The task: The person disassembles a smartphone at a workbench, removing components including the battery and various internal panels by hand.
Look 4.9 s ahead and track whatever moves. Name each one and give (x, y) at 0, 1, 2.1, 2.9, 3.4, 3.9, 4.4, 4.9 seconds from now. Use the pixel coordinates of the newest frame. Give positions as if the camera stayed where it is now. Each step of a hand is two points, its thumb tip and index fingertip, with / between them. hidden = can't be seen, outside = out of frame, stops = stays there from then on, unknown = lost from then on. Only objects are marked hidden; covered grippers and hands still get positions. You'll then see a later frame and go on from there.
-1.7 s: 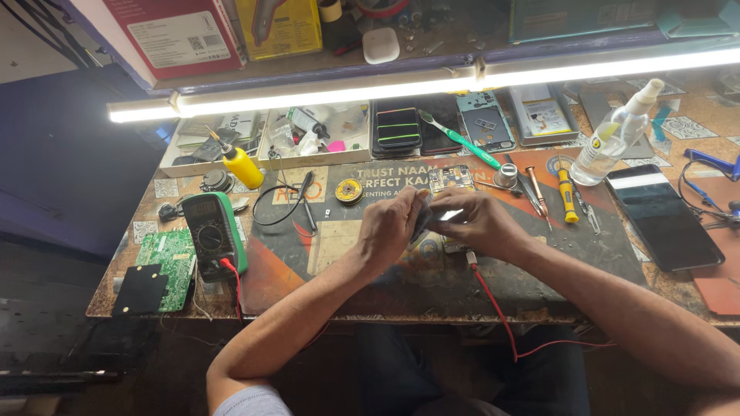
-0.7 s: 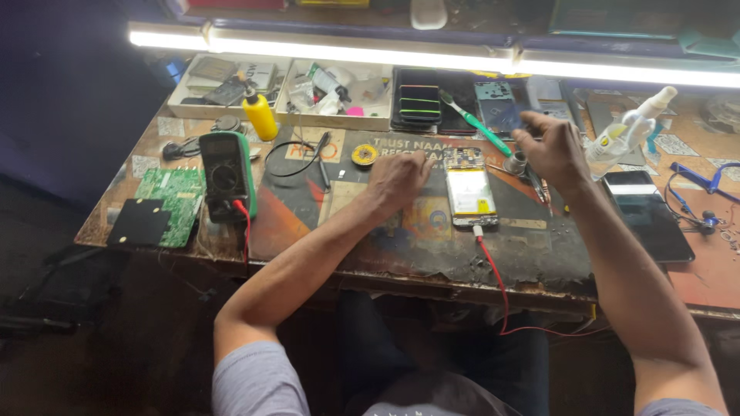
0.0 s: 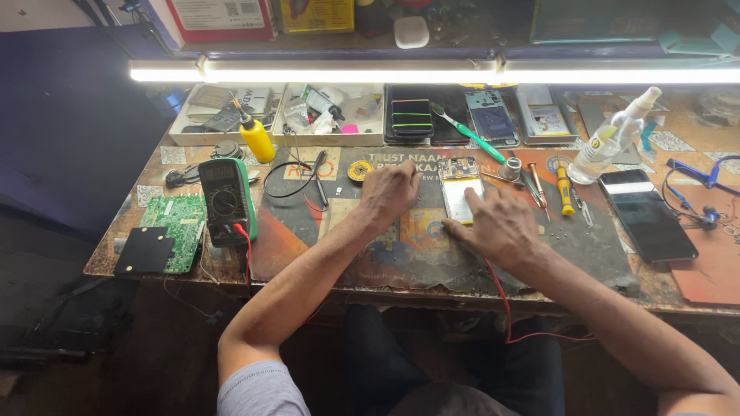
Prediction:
grey smartphone: hidden hidden (417, 124) (410, 118) (405, 124) (448, 105) (467, 120) (478, 136)
opened phone with white and yellow battery: (462, 194) (491, 227) (496, 231) (489, 237) stops
red charging cable: (509, 314) (562, 325) (550, 319) stops
bundle of black phone screens with green rubber bands: (410, 117) (419, 115) (397, 100) (385, 93) (381, 97) (401, 101) (414, 106) (419, 109)
left hand: (420, 173)/(409, 176) (431, 129)/(406, 124) (415, 98)/(384, 98) (400, 92)/(367, 95) (398, 99)/(364, 100) (413, 105)/(373, 94) (432, 126)/(403, 103) (433, 127)/(408, 104)
right hand: (442, 227)/(472, 199) (462, 249)/(453, 200) (457, 250)/(452, 202) (435, 137)/(423, 108) (436, 124)/(432, 115) (472, 128)/(468, 114) (482, 143)/(478, 128) (506, 162)/(499, 144)

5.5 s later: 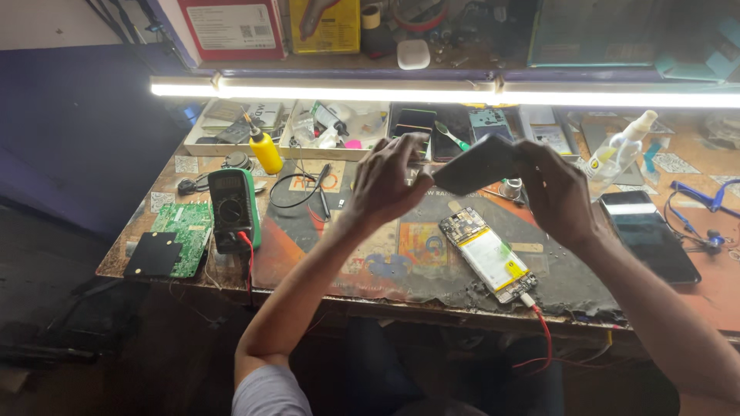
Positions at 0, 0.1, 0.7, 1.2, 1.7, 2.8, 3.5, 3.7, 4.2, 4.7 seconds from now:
grey smartphone: (474, 166) (461, 175) (417, 183) (416, 181) (428, 178) (449, 186) (453, 185) (447, 225) (442, 200) (436, 199)
opened phone with white and yellow battery: (487, 254) (487, 254) (487, 254) (491, 247) (511, 224) stops
left hand: (425, 172)/(419, 142) (436, 179)/(442, 148) (402, 167)/(437, 186) (401, 168)/(436, 176) (424, 196)/(442, 178) (435, 197)/(461, 208) (424, 189)/(458, 203) (436, 191)/(473, 215) (449, 213)/(454, 199) (437, 196)/(439, 201)
right hand: (519, 171)/(519, 153) (510, 163)/(504, 148) (467, 225)/(468, 188) (468, 236)/(471, 201) (417, 250)/(417, 185) (378, 279)/(345, 222) (382, 257)/(365, 192) (424, 189)/(424, 112) (479, 169)/(477, 148) (451, 198)/(455, 159)

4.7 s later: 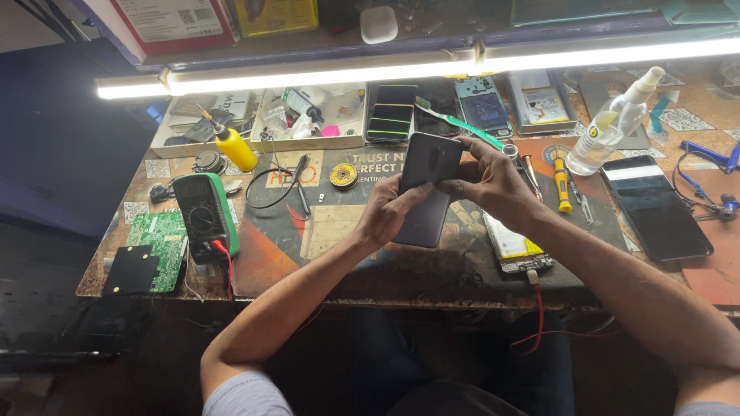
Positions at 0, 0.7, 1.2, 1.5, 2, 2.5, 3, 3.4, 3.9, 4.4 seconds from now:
grey smartphone: (425, 190) (376, 188) (368, 223) (375, 231) (370, 231) (357, 221) (359, 221) (359, 217) stops
left hand: (427, 186)/(431, 190) (350, 179)/(376, 179) (383, 231)/(340, 202) (402, 234)/(330, 211) (406, 232)/(328, 217) (386, 217)/(319, 207) (385, 218)/(334, 199) (383, 215)/(327, 199) (390, 214)/(330, 195) (395, 215)/(327, 190)
right hand: (441, 189)/(444, 141) (413, 255)/(408, 177) (417, 268)/(389, 225) (407, 267)/(399, 240) (408, 270)/(398, 243) (413, 252)/(394, 226) (414, 247)/(394, 228) (415, 247)/(398, 231) (420, 256)/(405, 230) (417, 256)/(422, 251)

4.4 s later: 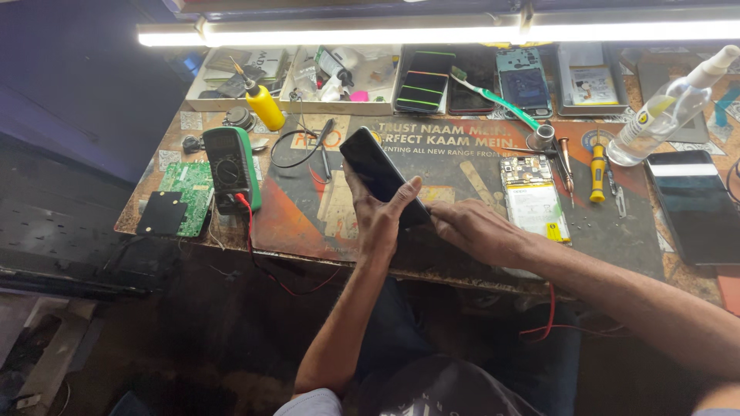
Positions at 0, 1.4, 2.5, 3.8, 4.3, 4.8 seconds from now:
grey smartphone: (383, 177) (426, 189) (432, 153) (425, 186) (418, 168) (424, 173)
left hand: (417, 182)/(351, 150) (451, 200)/(399, 154) (440, 186)/(426, 108) (419, 220)/(428, 145) (423, 203)/(411, 137) (434, 203)/(408, 144)
right hand: (437, 227)/(442, 223) (451, 171)/(446, 182) (478, 152)/(450, 139) (464, 169)/(438, 181) (467, 159)/(438, 155) (466, 161)/(440, 156)

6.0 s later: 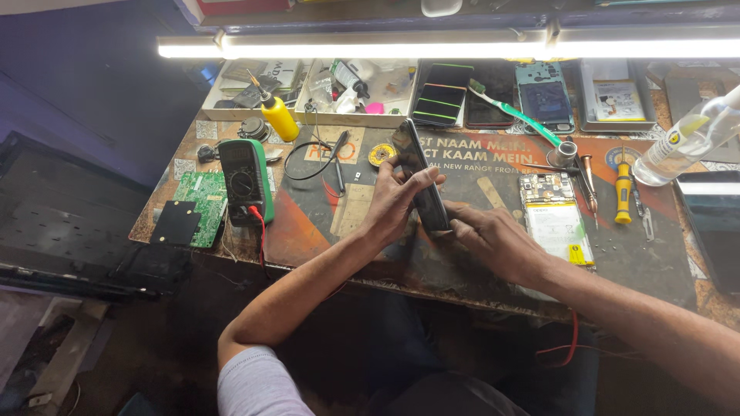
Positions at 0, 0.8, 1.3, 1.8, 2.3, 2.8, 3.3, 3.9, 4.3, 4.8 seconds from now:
grey smartphone: (421, 178) (421, 177) (427, 180) (443, 198) (451, 192) (449, 190) (447, 191) (450, 196) (442, 202) (442, 204)
left hand: (430, 172)/(410, 156) (437, 181)/(415, 156) (437, 185)/(422, 162) (453, 212)/(443, 165) (456, 219)/(434, 157) (449, 222)/(438, 155) (445, 227)/(443, 153) (435, 231)/(446, 160) (429, 231)/(444, 160) (436, 230)/(444, 157)
right hand: (456, 226)/(438, 199) (461, 230)/(444, 187) (456, 239)/(452, 183) (490, 160)/(466, 146) (493, 168)/(461, 159) (489, 173)/(458, 164) (491, 184)/(458, 174) (485, 206)/(457, 175) (487, 196)/(451, 183) (454, 213)/(457, 151)

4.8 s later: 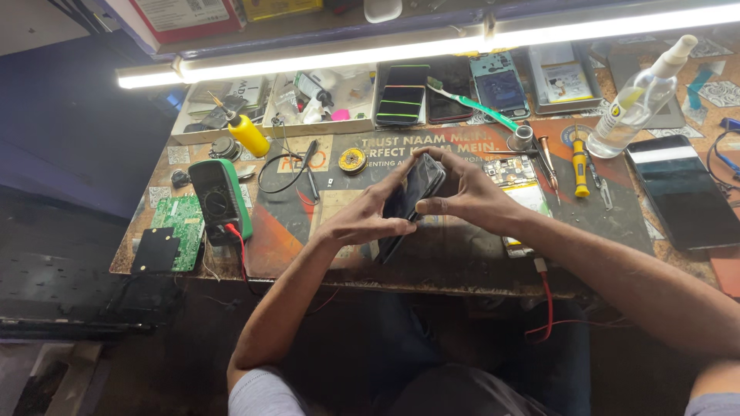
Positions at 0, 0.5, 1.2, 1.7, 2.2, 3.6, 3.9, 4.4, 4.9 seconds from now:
grey smartphone: (409, 205) (409, 207) (411, 193) (411, 190) (406, 194) (383, 203) (384, 203) (392, 202) (392, 198)
left hand: (407, 231)/(407, 159) (404, 231)/(408, 164) (401, 229)/(409, 157) (402, 231)/(412, 154) (395, 232)/(409, 159) (380, 208)/(396, 175) (382, 209)/(396, 179) (385, 205)/(408, 175) (392, 203)/(405, 172)
right hand: (420, 212)/(417, 151) (422, 214)/(416, 158) (443, 170)/(423, 159) (442, 172)/(420, 161) (437, 180)/(421, 172) (434, 227)/(414, 204) (429, 224)/(413, 202) (490, 199)/(476, 186) outside

